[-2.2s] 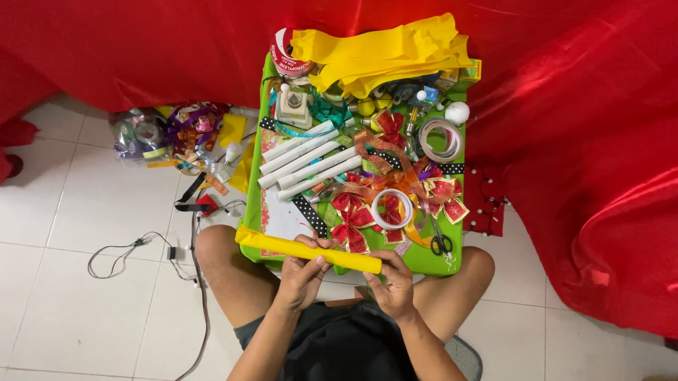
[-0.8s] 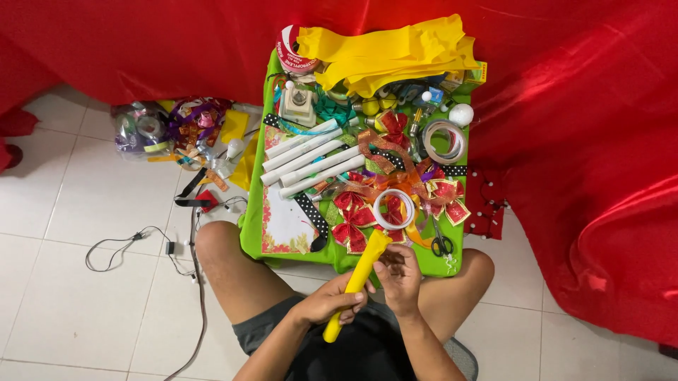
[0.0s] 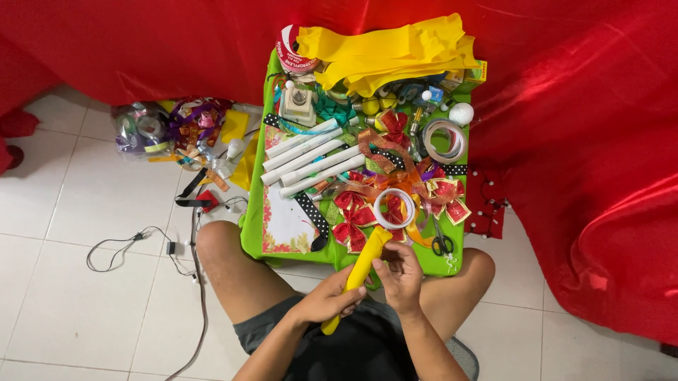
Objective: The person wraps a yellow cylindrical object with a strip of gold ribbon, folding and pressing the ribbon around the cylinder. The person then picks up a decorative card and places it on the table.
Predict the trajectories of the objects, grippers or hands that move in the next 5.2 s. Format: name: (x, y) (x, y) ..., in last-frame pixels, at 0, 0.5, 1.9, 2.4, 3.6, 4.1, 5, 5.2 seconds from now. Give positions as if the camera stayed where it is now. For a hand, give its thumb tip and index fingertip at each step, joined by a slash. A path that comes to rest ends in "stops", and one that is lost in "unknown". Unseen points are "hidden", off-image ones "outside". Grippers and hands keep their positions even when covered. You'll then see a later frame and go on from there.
yellow wrapped tube: (357, 279) (357, 276) (346, 291) (350, 292) (345, 293) stops
left hand: (367, 288)/(370, 284) (365, 284)/(362, 280) (363, 294)/(362, 293) (367, 296)/(370, 293) (363, 294)/(367, 292) (362, 294)/(370, 289) (361, 299)/(370, 295) (364, 302)/(368, 300)
right hand: (376, 263)/(385, 248) (382, 251)/(383, 243) (366, 266)/(371, 262) (370, 272)/(393, 256) (365, 272)/(371, 263) (369, 273)/(376, 265) (373, 276)/(379, 270) (375, 275)/(372, 275)

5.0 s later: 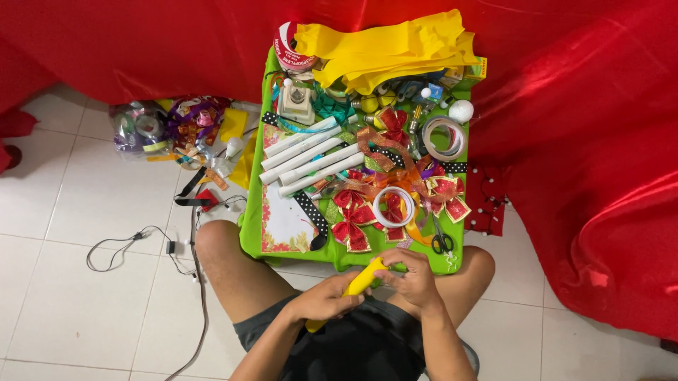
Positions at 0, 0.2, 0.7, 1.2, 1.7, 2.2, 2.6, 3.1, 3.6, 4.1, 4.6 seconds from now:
yellow wrapped tube: (346, 293) (345, 296) (345, 285) (341, 282) (322, 215) (346, 220) (349, 223) (342, 220) (300, 229) (287, 235) (291, 232)
small teal bulb socket: hidden hidden hidden hidden hidden hidden hidden hidden hidden (341, 175) (383, 184)
left hand: (361, 297)/(370, 293) (364, 300)/(368, 298) (363, 289)/(368, 284) (356, 289)/(361, 283) (310, 210)/(319, 199) (304, 215)/(294, 202) (309, 216)/(310, 219) (301, 213)/(287, 200) (275, 206)/(283, 200) (279, 206)/(288, 201) (277, 207)/(294, 195)
right hand: (373, 275)/(379, 268) (375, 273)/(372, 274) (370, 264)/(376, 267) (394, 252)/(386, 253) (365, 244)/(360, 228) (385, 240)/(383, 222) (388, 240)/(386, 224) (384, 237)/(381, 224) (355, 202)/(347, 191) (347, 178)/(346, 172) (391, 187)/(387, 184)

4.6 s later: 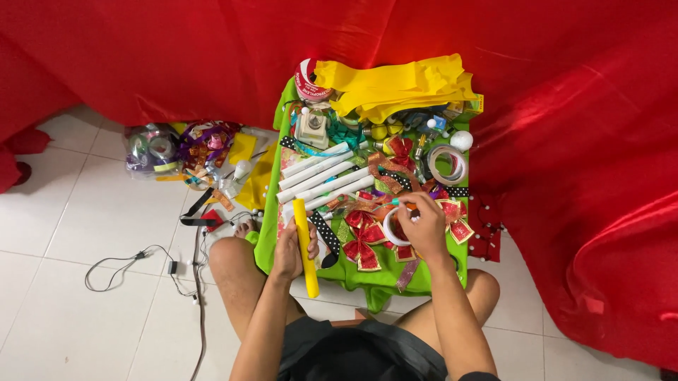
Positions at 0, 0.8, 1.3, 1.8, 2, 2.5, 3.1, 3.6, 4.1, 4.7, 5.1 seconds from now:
yellow wrapped tube: (306, 248) (352, 277) (361, 279) (363, 276) (363, 276) (356, 271) (303, 252) (308, 262) (320, 267) stops
small teal bulb socket: (395, 202) (415, 248) (390, 260) (389, 253) (387, 251) (376, 245) (307, 201) (330, 218) (356, 231) (356, 234) (357, 238)
clear light bulb: (339, 207) (339, 207) (339, 207) (339, 207) (339, 207) (339, 207) (347, 208) (356, 209) (378, 220) (372, 224) (372, 228)
left hand: (294, 223)/(310, 213) (362, 277)/(373, 256) (369, 284)/(375, 261) (371, 281)/(376, 254) (372, 280)/(376, 253) (363, 272)/(369, 249) (300, 230)/(312, 216) (313, 243)/(329, 233) (332, 255)/(347, 243) (333, 258)/(347, 246) (334, 260)/(349, 248)
right hand: (402, 205)/(399, 202) (419, 257)/(422, 256) (395, 266)/(394, 255) (377, 272)/(385, 244) (377, 271)/(383, 244) (370, 265)/(375, 239) (354, 218)/(352, 201) (364, 219)/(363, 205) (385, 224)/(377, 206) (377, 208)/(369, 211) (375, 213)/(381, 226)

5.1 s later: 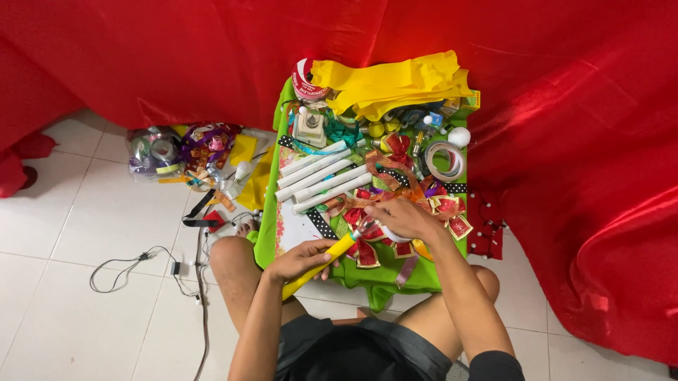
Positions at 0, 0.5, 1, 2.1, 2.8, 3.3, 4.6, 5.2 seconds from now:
yellow wrapped tube: (317, 267) (318, 267) (317, 268) (316, 263) (352, 255) (348, 256) (355, 276) (295, 253)
small teal bulb socket: (354, 235) (355, 237) (354, 236) (346, 225) (327, 215) (320, 212) (386, 254) (391, 209)
clear light bulb: (368, 224) (369, 226) (368, 225) (357, 214) (316, 197) (308, 197) (407, 241) (405, 186)
left hand: (330, 257)/(346, 245) (332, 258)/(346, 245) (331, 259)/(346, 244) (326, 251)/(339, 236) (331, 224)/(336, 216) (332, 234)/(336, 220) (370, 280)/(357, 277) (289, 223)/(301, 225)
right hand: (370, 210)/(377, 222) (372, 217)/(377, 223) (368, 215)/(371, 223) (371, 208)/(366, 208) (357, 283)/(356, 265) (364, 275)/(354, 270) (394, 250)/(396, 237) (396, 198)/(405, 180)

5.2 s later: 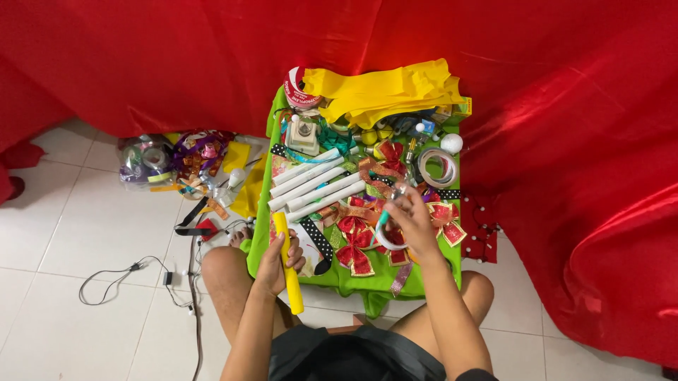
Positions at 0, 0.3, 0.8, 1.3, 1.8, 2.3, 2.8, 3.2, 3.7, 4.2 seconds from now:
yellow wrapped tube: (288, 262) (286, 260) (283, 259) (306, 260) (285, 239) (281, 238) (282, 237) (281, 237) (301, 249) (319, 262)
gold-orange glitter ribbon: (387, 173) (387, 173) (387, 173) (387, 173) (387, 173) (387, 173) (389, 164) (430, 146) (384, 245) (349, 285)
small teal bulb socket: (385, 217) (354, 184) (362, 183) stops
clear light bulb: (398, 194) (350, 166) (355, 160) stops
left hand: (282, 232)/(294, 234) (274, 231)/(288, 232) (267, 230)/(283, 232) (294, 239)/(307, 243) (283, 232)/(295, 229) (279, 228)/(289, 227) (279, 228)/(289, 226) (278, 229)/(289, 227) (318, 249)/(314, 250) (343, 262)/(329, 267)
right hand: (389, 206)/(398, 187) (346, 189)/(347, 160) (328, 226)/(326, 218) (315, 295)/(319, 296) (361, 267)/(357, 251) (399, 196)/(395, 186) (405, 171)/(403, 151) (444, 162)/(446, 135) (390, 266)/(377, 261) (358, 305)/(341, 295)

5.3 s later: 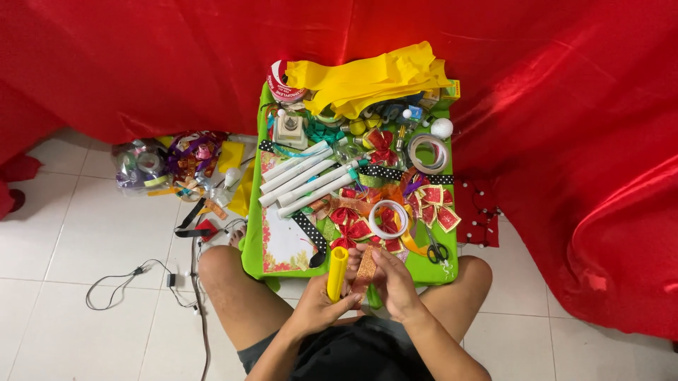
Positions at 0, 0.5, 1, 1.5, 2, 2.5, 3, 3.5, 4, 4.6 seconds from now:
yellow wrapped tube: (336, 279) (323, 275) (321, 276) (314, 274) (312, 272) (221, 263) (248, 261) (273, 259) (316, 278) (306, 270)
gold-orange glitter ribbon: (366, 269) (360, 275) (353, 271) (351, 279) (350, 274) (315, 270) (361, 282) (371, 295) (356, 275) (346, 278)
left hand: (362, 295)/(341, 301) (350, 278)/(332, 287) (348, 277)/(330, 285) (343, 273)/(325, 280) (340, 270)/(324, 277) (235, 243)/(224, 257) (267, 243)/(258, 258) (298, 251)/(286, 263) (346, 281)/(330, 285) (335, 266)/(318, 274)
right hand: (373, 253)/(358, 248) (367, 264)/(355, 257) (355, 279)/(348, 279) (351, 280)/(346, 275) (350, 283)/(343, 277) (372, 301)/(371, 301) (462, 316)/(453, 328) (388, 322)/(386, 321) (357, 274)/(364, 287) (349, 294)/(355, 295)

